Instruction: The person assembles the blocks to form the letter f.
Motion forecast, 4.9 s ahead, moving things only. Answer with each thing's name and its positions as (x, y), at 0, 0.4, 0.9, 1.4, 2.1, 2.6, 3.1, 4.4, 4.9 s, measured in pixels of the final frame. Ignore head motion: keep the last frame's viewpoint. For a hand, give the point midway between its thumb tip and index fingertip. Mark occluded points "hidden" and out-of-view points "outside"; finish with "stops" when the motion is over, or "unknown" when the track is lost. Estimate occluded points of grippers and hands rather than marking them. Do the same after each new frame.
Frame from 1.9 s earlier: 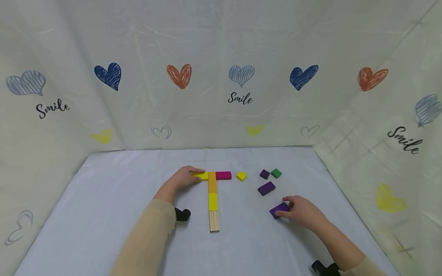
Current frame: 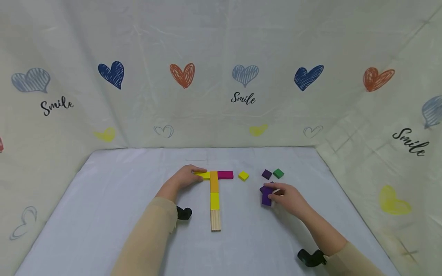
bright purple rectangular block: (267, 196) (256, 181) (239, 166) (220, 159) (213, 163) stops
right hand: (272, 192) (263, 176) (245, 161) (226, 154) (219, 158) (218, 161) (219, 161) (256, 169) (275, 182)

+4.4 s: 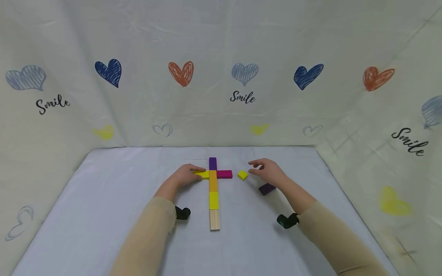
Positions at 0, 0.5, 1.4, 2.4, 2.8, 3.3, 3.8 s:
dark purple rectangular block: (267, 189) (267, 189) (266, 186) (243, 160) (227, 152) (219, 148) (215, 150)
right hand: (255, 168) (275, 182) (271, 184) (251, 156) (236, 148) (227, 144) (223, 145)

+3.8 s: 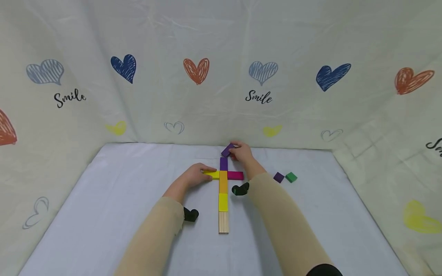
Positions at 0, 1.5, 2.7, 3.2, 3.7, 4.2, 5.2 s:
small yellow square block: (254, 178) (254, 178) (254, 178) (254, 177) (253, 168) (249, 155) (240, 149)
right hand: (235, 146) (239, 148) (261, 173) (259, 178) (260, 170) (256, 156) (248, 149)

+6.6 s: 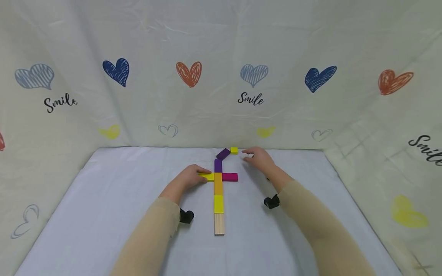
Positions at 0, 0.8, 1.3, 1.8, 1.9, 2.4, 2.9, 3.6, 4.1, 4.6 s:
small purple square block: hidden (271, 179) (271, 177) (269, 171) (267, 169) (255, 158) (246, 153) (242, 152) stops
right hand: (249, 156) (274, 171) (276, 177) (274, 172) (272, 170) (260, 159) (251, 153) (247, 153) (247, 152) (254, 152)

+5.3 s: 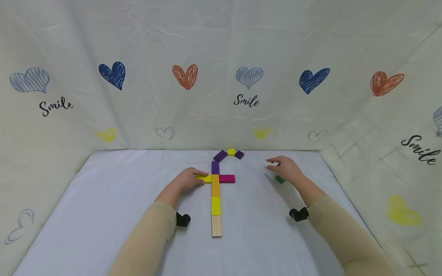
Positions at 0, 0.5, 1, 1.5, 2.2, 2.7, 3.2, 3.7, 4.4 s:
small green square block: (280, 179) (280, 179) (281, 178) (279, 177) (261, 166) (246, 162) stops
right hand: (273, 165) (286, 175) (287, 181) (286, 179) (268, 169) (253, 164) stops

